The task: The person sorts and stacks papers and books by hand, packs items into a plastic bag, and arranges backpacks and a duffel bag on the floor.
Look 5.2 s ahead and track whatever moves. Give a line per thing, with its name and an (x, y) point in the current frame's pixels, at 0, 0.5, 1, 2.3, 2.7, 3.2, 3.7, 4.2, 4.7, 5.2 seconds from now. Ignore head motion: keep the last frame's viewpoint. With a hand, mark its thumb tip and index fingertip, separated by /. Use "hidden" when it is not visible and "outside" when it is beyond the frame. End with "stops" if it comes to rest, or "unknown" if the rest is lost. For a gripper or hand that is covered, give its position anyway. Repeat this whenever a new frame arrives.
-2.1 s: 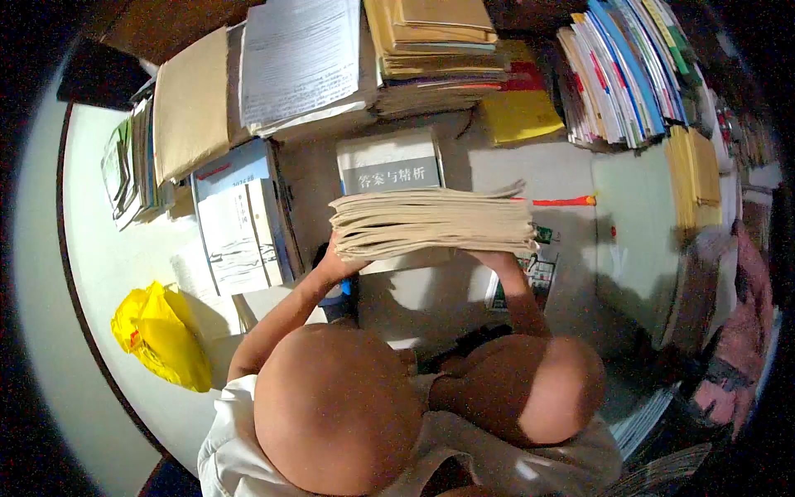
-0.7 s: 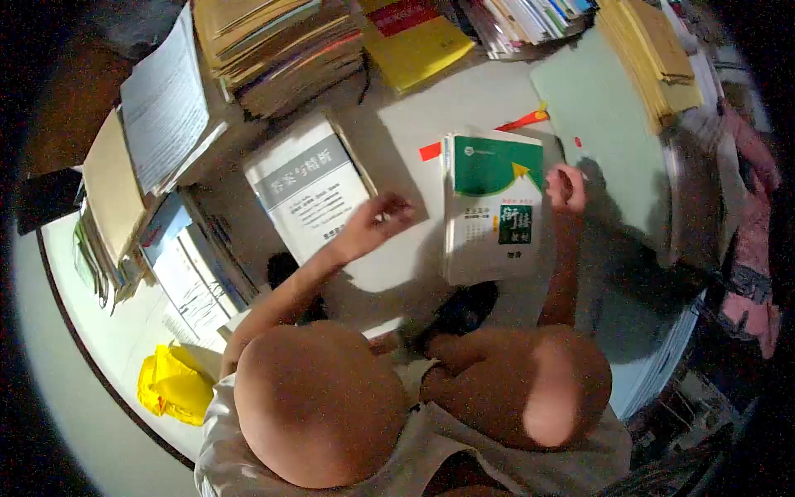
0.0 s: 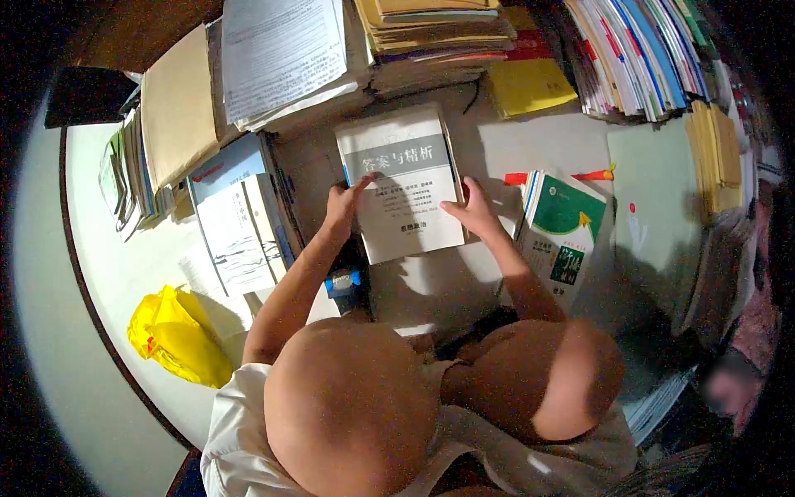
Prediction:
stack of books with grey and white cover: (402, 181) (403, 180) (430, 199) (558, 128) (561, 68) (534, 59) (535, 57) (538, 69) stops
left hand: (369, 180)/(366, 186) (371, 176)/(356, 180) (399, 236)/(377, 195) (526, 169)/(511, 124) (551, 75)/(543, 79) (523, 69)/(515, 78) (519, 93)/(510, 100) (533, 170)/(519, 158) (540, 243)/(523, 225) (565, 247)/(539, 225)
right hand: (441, 205)/(466, 177) (445, 204)/(468, 176) (463, 221)/(462, 211) (574, 182)/(577, 167) (590, 78)/(597, 71) (551, 56)/(559, 43) (553, 51)/(564, 25) (592, 105)/(598, 89) (582, 246)/(588, 250) (586, 244)/(584, 243)

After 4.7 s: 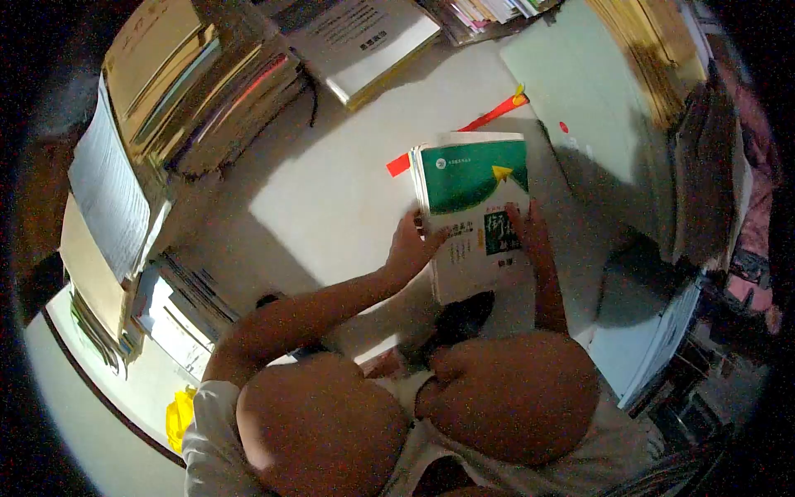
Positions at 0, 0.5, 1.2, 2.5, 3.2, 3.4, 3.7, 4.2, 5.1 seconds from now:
stack of books with green and white cover: (475, 217) (486, 214) (488, 216) (533, 219) (321, 270) (328, 264) (323, 214) (414, 28) (353, 12)
left hand: (449, 231)/(427, 214) (475, 229)/(437, 213) (470, 207)/(430, 172) (494, 270)/(495, 184) (284, 306)/(249, 269) (288, 293)/(262, 259) (304, 276)/(287, 247) (371, 63)/(345, 50) (347, 51)/(344, 66)
right hand: (509, 206)/(523, 202) (513, 202)/(515, 196) (518, 202)/(515, 199) (546, 259)/(544, 245) (444, 259)/(447, 223) (380, 252)/(379, 214) (363, 249)/(356, 210) (482, 65)/(482, 53) outside

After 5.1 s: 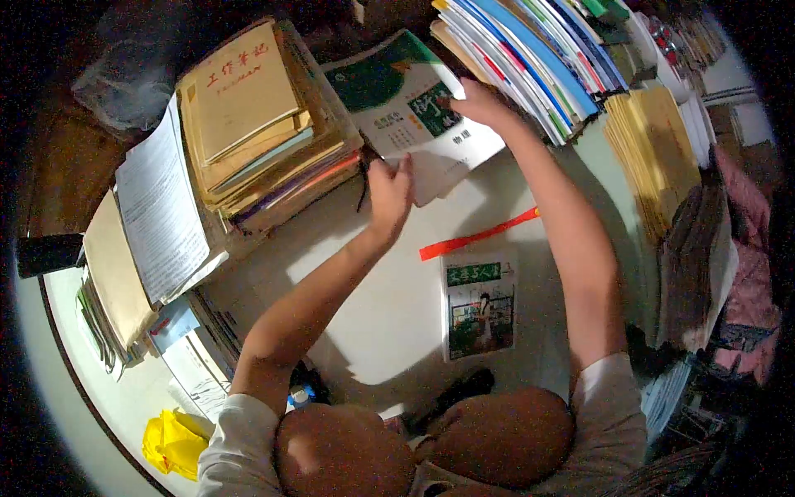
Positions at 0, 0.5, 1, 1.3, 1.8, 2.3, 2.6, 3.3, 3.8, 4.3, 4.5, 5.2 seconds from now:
stack of magazines with green title and photo cover: (479, 307) (479, 307) (479, 307) (479, 307) (482, 305) (483, 309) (479, 314) (471, 316) (464, 169) (408, 108) (411, 103) (366, 171)
left hand: (408, 158)/(402, 169) (435, 214)/(382, 168) (431, 196)/(398, 161) (434, 261)/(406, 228) (448, 310)/(434, 288) (486, 317)/(466, 290) (467, 320)/(457, 291) (440, 322)/(430, 301) (447, 191)/(424, 167) (416, 192)/(393, 152) (418, 240)/(417, 200) (169, 376)/(152, 372)
right hand: (441, 104)/(458, 89) (466, 123)/(482, 111) (480, 120)/(481, 116) (510, 172)/(511, 160) (499, 298)/(521, 292) (496, 294)/(516, 287) (498, 303)/(508, 292) (469, 310)/(479, 290) (498, 191)/(512, 165) (437, 86)/(454, 69) (439, 88)/(454, 59) (276, 227)/(243, 194)

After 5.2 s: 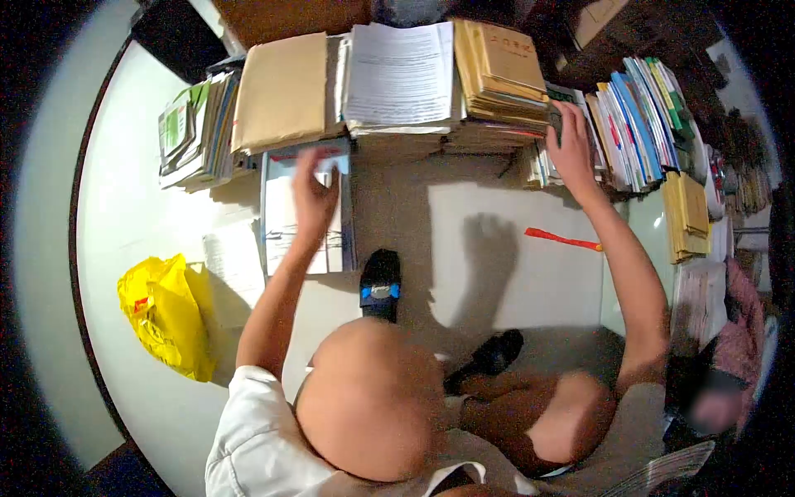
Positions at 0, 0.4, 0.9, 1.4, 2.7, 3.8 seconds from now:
sheaf of white written papers: (234, 267) (234, 267) (234, 267) (234, 267) (247, 273) (208, 277)
left hand: (336, 169)/(331, 150) (288, 156)/(283, 122) (275, 211)/(273, 209) (255, 204)/(279, 206) (230, 292)/(230, 296) (194, 339)/(181, 323)
right hand: (553, 125)/(558, 102) (415, 131)/(402, 113) (323, 204)/(341, 202) (364, 200)/(354, 208) (273, 226)/(264, 213) (221, 288)/(222, 239)

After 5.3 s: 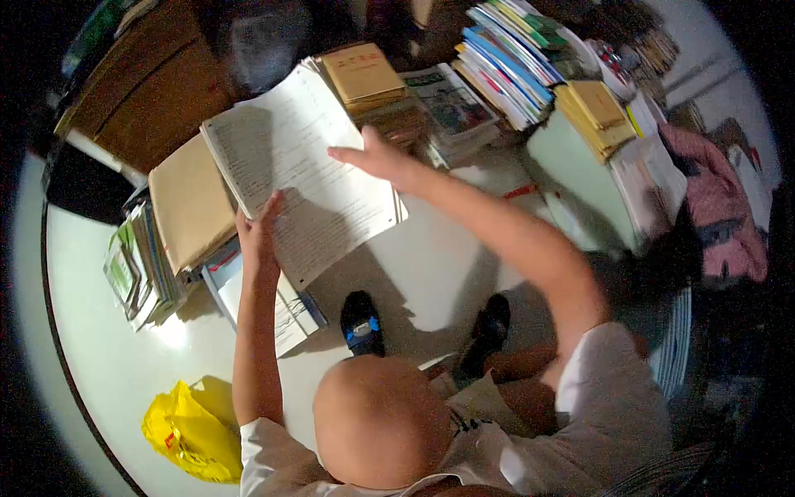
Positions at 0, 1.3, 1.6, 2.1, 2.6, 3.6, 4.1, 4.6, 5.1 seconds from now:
sheaf of white written papers: (304, 168) (450, 100) (458, 99) stops
left hand: (277, 196)/(270, 192) (451, 162)/(432, 144) (285, 319)/(277, 296) (336, 432)/(330, 424) (343, 437)/(334, 430) (258, 317)/(260, 279) (263, 311)/(261, 283) (259, 311)/(254, 291) (155, 434)/(166, 455)
right hand: (327, 153)/(353, 141) (474, 92)/(474, 75) (409, 81)/(400, 66) (258, 281)/(240, 280) (272, 270)/(262, 266) (259, 145)/(254, 126) (249, 143)/(239, 123) (256, 163)/(245, 146) (167, 380)/(162, 365)

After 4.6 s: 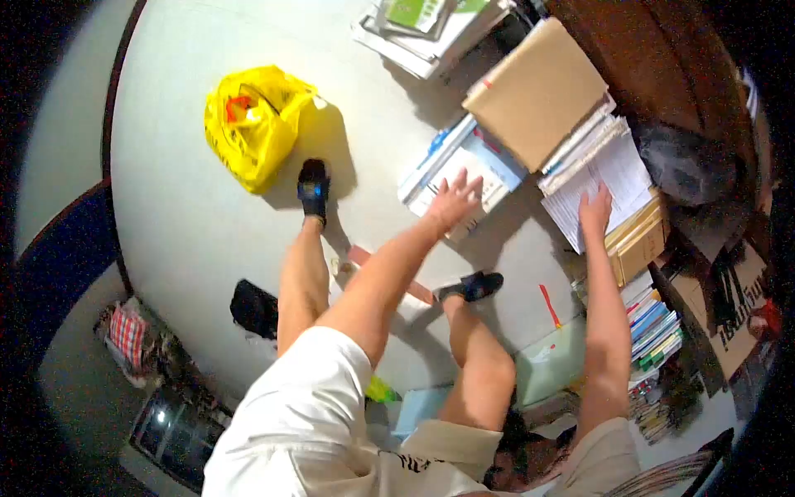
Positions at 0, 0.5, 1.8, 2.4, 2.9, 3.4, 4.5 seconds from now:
yellow plastic bag: (258, 124) (258, 124) (259, 174) (462, 335) (513, 320) (533, 279) (556, 256)
left hand: (461, 210)/(476, 200) (237, 110)/(221, 129) (190, 181)/(194, 167) (424, 397)/(436, 375) (509, 358)/(507, 348) (552, 326)/(556, 316) (507, 347)/(494, 331)
right hand: (583, 192)/(598, 176) (321, 103)/(333, 86) (260, 197)/(263, 199) (509, 405)/(519, 388) (558, 338)/(559, 327) (590, 300)/(590, 293) (493, 391)/(502, 388)

